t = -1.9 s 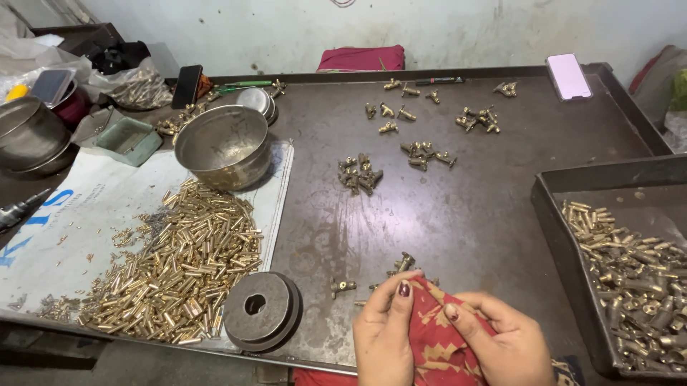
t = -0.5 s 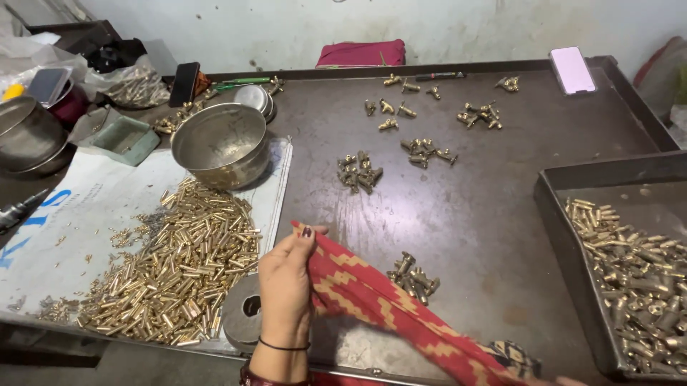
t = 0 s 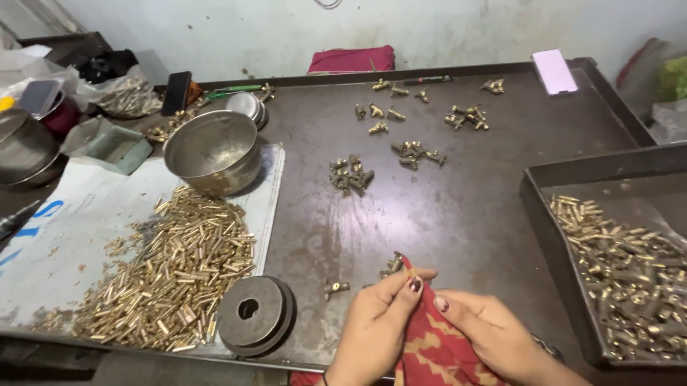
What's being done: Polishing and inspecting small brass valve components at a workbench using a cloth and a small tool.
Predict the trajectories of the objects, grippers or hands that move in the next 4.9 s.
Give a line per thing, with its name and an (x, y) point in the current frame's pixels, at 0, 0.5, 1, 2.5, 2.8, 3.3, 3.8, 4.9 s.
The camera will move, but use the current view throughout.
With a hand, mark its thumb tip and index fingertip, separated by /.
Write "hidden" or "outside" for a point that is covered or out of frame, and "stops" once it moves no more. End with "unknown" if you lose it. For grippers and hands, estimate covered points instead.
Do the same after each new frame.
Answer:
red patterned cloth: (435, 345) (432, 323) (433, 340) (441, 357) (446, 365) (456, 357) (448, 351) (413, 358)
left hand: (416, 284)/(433, 279) (413, 282)/(422, 282) (404, 279)/(414, 264) (422, 313)/(418, 297) (441, 332)/(443, 333) (456, 344)/(456, 338) (444, 336)/(445, 330) (398, 261)/(409, 268)
right hand: (451, 307)/(430, 301) (430, 301)/(428, 283) (426, 314)/(426, 305) (431, 319)/(423, 284) (436, 300)/(424, 288) (428, 299)/(422, 290) (415, 307)/(423, 293) (401, 337)/(394, 327)

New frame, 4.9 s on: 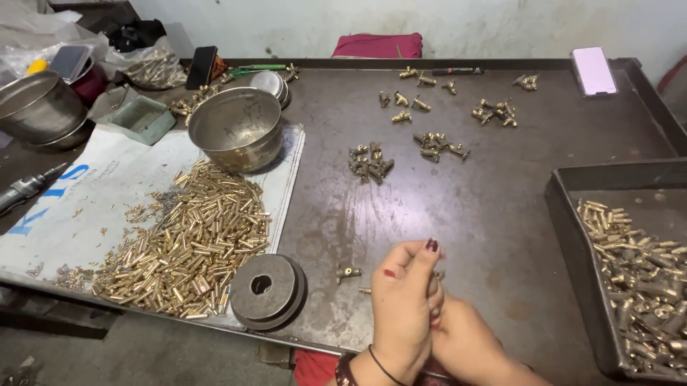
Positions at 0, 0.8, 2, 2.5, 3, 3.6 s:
red patterned cloth: (432, 348) (454, 293) (437, 331) (439, 355) (498, 305) (504, 304)
left hand: (429, 250)/(438, 259) (355, 225)/(388, 254) (351, 263)/(381, 307) (344, 264)/(383, 301) (329, 252)/(354, 242) (189, 263)/(207, 237)
right hand: (417, 328)/(411, 317) (435, 267)/(431, 270) (439, 359)/(422, 310) (430, 365)/(409, 328) (484, 319)/(476, 311) (507, 298)/(494, 300)

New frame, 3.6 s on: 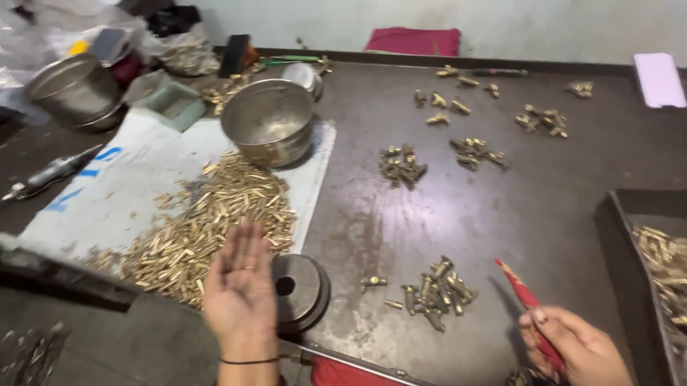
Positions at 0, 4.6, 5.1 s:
brass valve body: (374, 282) (361, 251) (380, 267)
left hand: (221, 257)/(239, 232) (365, 254)/(362, 248) (374, 279)/(369, 270)

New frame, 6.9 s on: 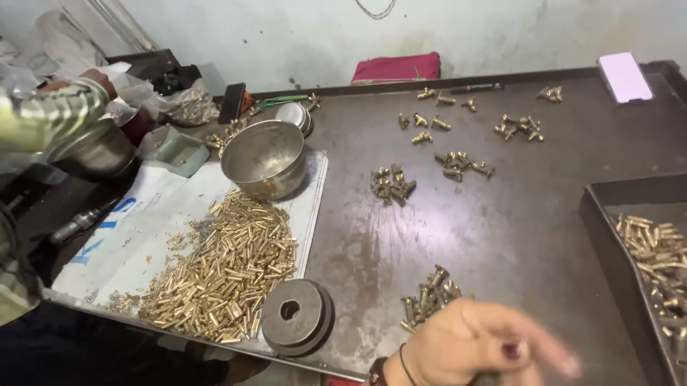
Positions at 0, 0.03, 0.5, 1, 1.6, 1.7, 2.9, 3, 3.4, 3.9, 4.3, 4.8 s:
red patterned cloth: hidden hidden (507, 383) (493, 377) (508, 340) (531, 339) (506, 329) (510, 333) (513, 335) (509, 346) (512, 350) (520, 353)
brass valve body: (502, 367) (505, 368) (506, 362) (489, 355) (492, 312) (518, 307) (500, 280) (509, 282) (510, 291) (489, 320) (500, 320) (516, 303)
black thumb sleeve: hidden hidden hidden hidden (180, 207) (180, 207) (469, 304) (476, 310) (486, 310) (496, 310) (485, 313) (463, 302)
left hand: (519, 321)/(542, 332) (525, 316)/(549, 328) (520, 311)/(547, 305) (503, 289)/(520, 279) (399, 253)/(401, 236) (312, 237)/(306, 224) (467, 312)/(454, 294) (477, 323)/(465, 305) (481, 328)/(469, 299) (478, 324)/(475, 292) (486, 314)/(479, 279) (472, 303)/(483, 284)
right hand: (540, 340)/(556, 330) (541, 330)/(560, 329) (496, 369)/(491, 335) (487, 385)/(491, 367) (491, 360)/(489, 345) (512, 348)/(513, 328) (479, 324)/(479, 331) (483, 323)/(486, 331) (493, 330)/(492, 326) (493, 340)/(497, 326) (493, 346)/(497, 332) (498, 346)/(499, 340)

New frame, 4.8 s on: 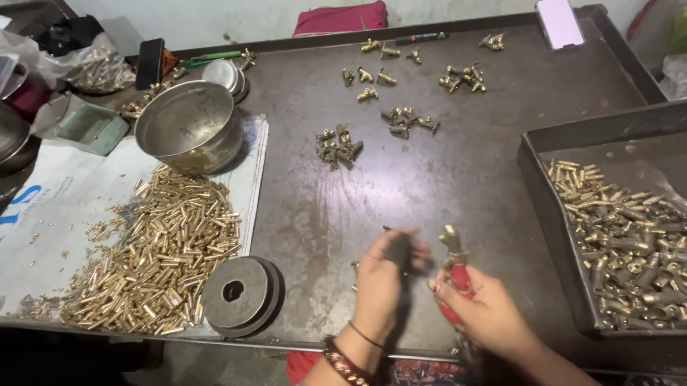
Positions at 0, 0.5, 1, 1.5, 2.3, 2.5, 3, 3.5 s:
red patterned cloth: (456, 292) (446, 334) (447, 337) (447, 334) (439, 321) (468, 323) (456, 301) (466, 303)
brass valve body: (453, 247) hidden hidden hidden hidden hidden (445, 263) (451, 273)
black thumb sleeve: (398, 252) (444, 235) (446, 240) (444, 245) (444, 235) (463, 238) (430, 215) (259, 227)
left hand: (411, 251)/(422, 232) (449, 225)/(472, 236) (450, 227)/(479, 220) (453, 238)/(481, 242) (451, 227)/(469, 230) (463, 228)/(495, 216) (444, 221)/(460, 212) (267, 220)/(307, 198)
right hand: (436, 288)/(438, 283) (424, 346)/(424, 356) (427, 360)/(421, 366) (431, 360)/(423, 363) (430, 334)/(436, 338) (455, 358)/(449, 364) (441, 317)/(436, 306) (442, 315)/(443, 306)

